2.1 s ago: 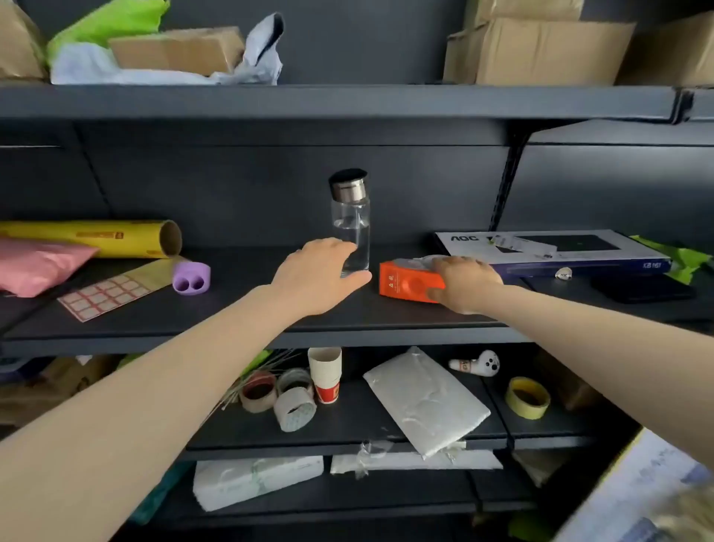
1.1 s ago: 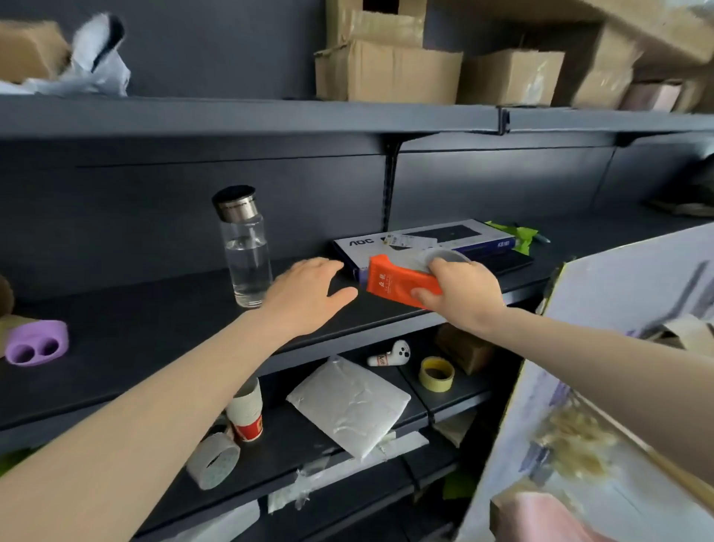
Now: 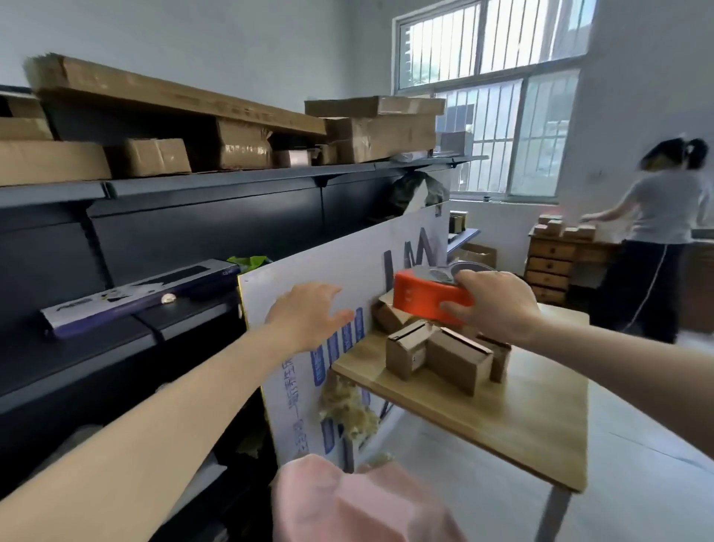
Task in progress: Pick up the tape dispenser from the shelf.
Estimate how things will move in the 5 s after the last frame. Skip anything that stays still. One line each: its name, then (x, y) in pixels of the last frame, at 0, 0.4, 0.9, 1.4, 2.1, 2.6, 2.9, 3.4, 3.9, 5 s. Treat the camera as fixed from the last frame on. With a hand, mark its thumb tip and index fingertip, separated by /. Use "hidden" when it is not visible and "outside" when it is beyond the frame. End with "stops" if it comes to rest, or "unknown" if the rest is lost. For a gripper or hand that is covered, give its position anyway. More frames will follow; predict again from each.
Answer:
orange tape dispenser: (433, 296) (499, 281) (514, 282) (578, 289) outside outside outside (696, 230) (677, 233) (571, 229)
left hand: (355, 306)/(339, 280) (420, 280)/(411, 258) (444, 284)/(437, 262) (505, 284)/(497, 262) (669, 280)/(648, 260) (663, 276)/(641, 260) (647, 252)/(627, 240) (634, 233)/(618, 223) (630, 233)/(611, 226) (545, 239)/(528, 236)
right hand: (439, 296)/(458, 291) (503, 281)/(520, 276) (513, 283)/(532, 274) (578, 291)/(597, 282) outside outside outside (703, 229)/(710, 227) (685, 232)/(687, 231) (576, 229)/(575, 228)

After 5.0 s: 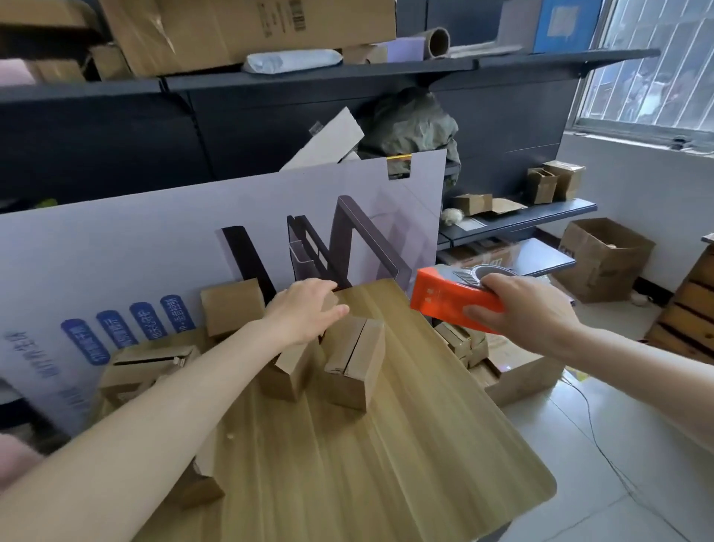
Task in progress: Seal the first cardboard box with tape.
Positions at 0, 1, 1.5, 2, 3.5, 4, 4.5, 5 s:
orange tape dispenser: (457, 297) (374, 275) (377, 294) (386, 309) (364, 338) (349, 327) (365, 334) (395, 352)
oblong cardboard box with closed flaps: (355, 362) (355, 362) (355, 362) (366, 361) (352, 399) stops
left hand: (347, 302)/(336, 278) (338, 327)/(316, 319) (351, 343)/(335, 338) (381, 360)/(342, 336) (323, 324)/(333, 329) (308, 331)/(312, 329) (267, 349)/(269, 352) (292, 401)/(295, 409)
right hand: (462, 302)/(481, 297) (380, 275)/(391, 270) (383, 296)/(396, 295) (390, 311)/(404, 314) (372, 337)/(376, 343) (351, 326)/(361, 332) (361, 331)/(378, 335) (381, 350)/(404, 346)

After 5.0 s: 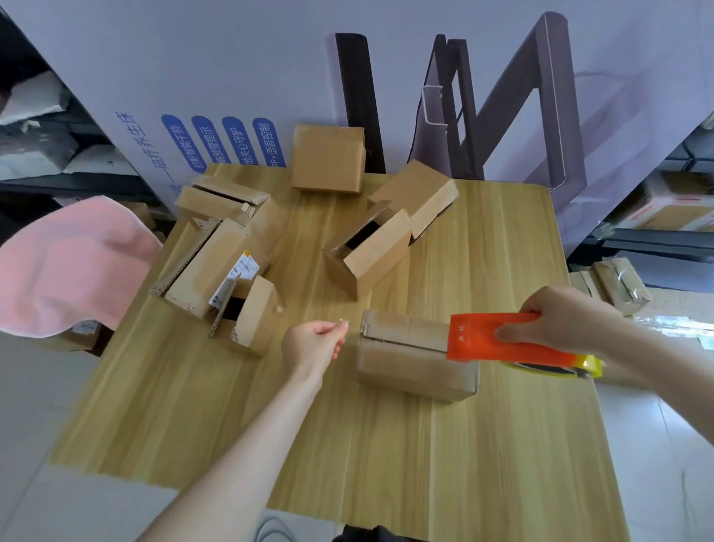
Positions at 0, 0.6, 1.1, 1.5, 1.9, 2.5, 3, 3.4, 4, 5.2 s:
orange tape dispenser: (511, 341) (489, 349) (483, 348) (483, 350) (489, 356) (528, 368) (534, 369) (524, 374) (525, 326) (499, 302)
oblong cardboard box with closed flaps: (417, 355) (417, 355) (417, 355) (424, 356) (425, 353) (435, 350) (436, 350) (431, 349) (403, 349) (392, 388)
left hand: (346, 322)/(345, 335) (348, 332)/(347, 342) (348, 337)/(350, 364) (382, 339)/(374, 310) (431, 318)/(427, 329) (433, 319)/(424, 331) (434, 319)/(425, 330) (441, 322)/(427, 331) (404, 329)/(375, 327) (444, 253)/(442, 254)
right hand: (491, 329)/(530, 338) (471, 335)/(502, 338) (467, 332)/(493, 330) (472, 337)/(498, 339) (479, 345)/(504, 351) (524, 363)/(542, 369) (519, 358)/(542, 363) (500, 353)/(525, 359) (535, 323)/(536, 339) (525, 311)/(517, 320)

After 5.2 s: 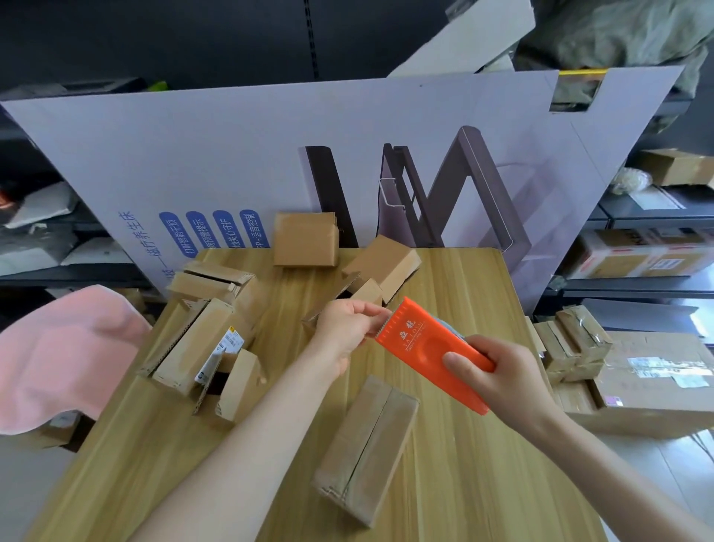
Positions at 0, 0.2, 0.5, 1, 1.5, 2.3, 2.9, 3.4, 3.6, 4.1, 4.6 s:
orange tape dispenser: (435, 353) (430, 346) (475, 378) (486, 420) (472, 420) (448, 396) (434, 403) (455, 370) (445, 385) stops
oblong cardboard box with closed flaps: (367, 449) (367, 449) (367, 449) (367, 449) (367, 449) (381, 437) (389, 434) (407, 422) (409, 421) (413, 424) (416, 424)
left hand: (392, 316)/(390, 317) (373, 317)/(381, 311) (344, 319)/(343, 313) (364, 372)/(360, 373) (360, 376)/(359, 379) (369, 386)/(368, 390) (370, 386)/(370, 390) (370, 381)/(365, 380) (373, 382)/(365, 379) (404, 374)/(402, 350) (396, 356)/(404, 368)
right hand: (451, 358)/(456, 368) (436, 345)/(450, 360) (483, 375)/(496, 387) (479, 406)/(501, 421) (465, 406)/(489, 422) (448, 381)/(469, 391) (437, 387)/(447, 396) (460, 356)/(466, 391) (454, 369)/(451, 401) (460, 366)/(454, 397) (461, 364)/(456, 392)

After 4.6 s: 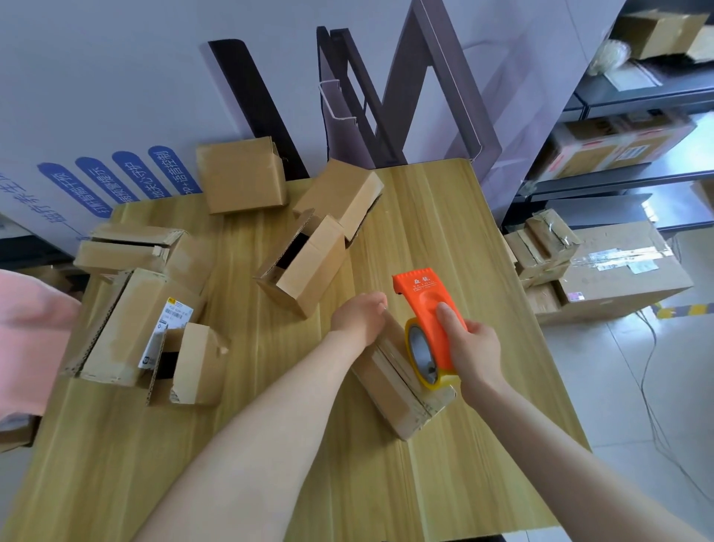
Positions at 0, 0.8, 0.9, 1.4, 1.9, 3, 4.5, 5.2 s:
orange tape dispenser: (430, 324) (429, 324) (431, 323) (414, 316) (452, 294) (409, 309) (377, 316) (448, 369)
oblong cardboard box with closed flaps: (398, 374) (392, 371) (393, 370) (390, 374) (399, 375) (327, 399) stops
left hand: (368, 301)/(378, 312) (344, 329)/(315, 333) (342, 330)/(325, 337) (335, 348)/(334, 354) (425, 346)/(414, 319) (339, 256)/(356, 262) (324, 260)/(328, 262) (310, 324)/(311, 313)
right hand: (442, 303)/(438, 334) (442, 302)/(441, 331) (443, 302)/(441, 330) (425, 300)/(425, 333) (467, 279)/(464, 314) (424, 310)/(423, 318) (385, 312)/(409, 329) (448, 357)/(471, 371)

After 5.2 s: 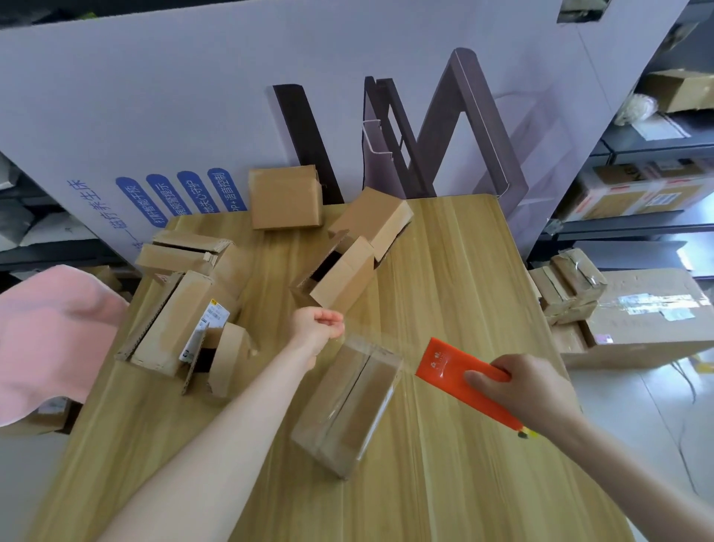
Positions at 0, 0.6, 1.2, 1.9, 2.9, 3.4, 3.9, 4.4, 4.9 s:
orange tape dispenser: (469, 383) (438, 377) (423, 350) (432, 322) (425, 345) (425, 344) (422, 345) (467, 326) (502, 279)
oblong cardboard box with closed flaps: (347, 406) (347, 406) (368, 405) (389, 386) (395, 390) (394, 388) (389, 388) (391, 352) (444, 272)
left hand: (339, 332)/(341, 322) (338, 341)/(347, 336) (347, 349)/(336, 344) (350, 349)/(336, 344) (372, 335)/(390, 329) (371, 337)/(354, 312) (353, 357)/(332, 349) (374, 341)/(351, 332) (440, 286)/(427, 273)
right hand: (469, 371)/(491, 388) (440, 363)/(461, 378) (428, 338)/(449, 349) (443, 309)/(448, 344) (439, 326)/(431, 354) (437, 327)/(430, 357) (432, 329)/(427, 361) (485, 313)/(475, 341) (522, 265)/(509, 288)

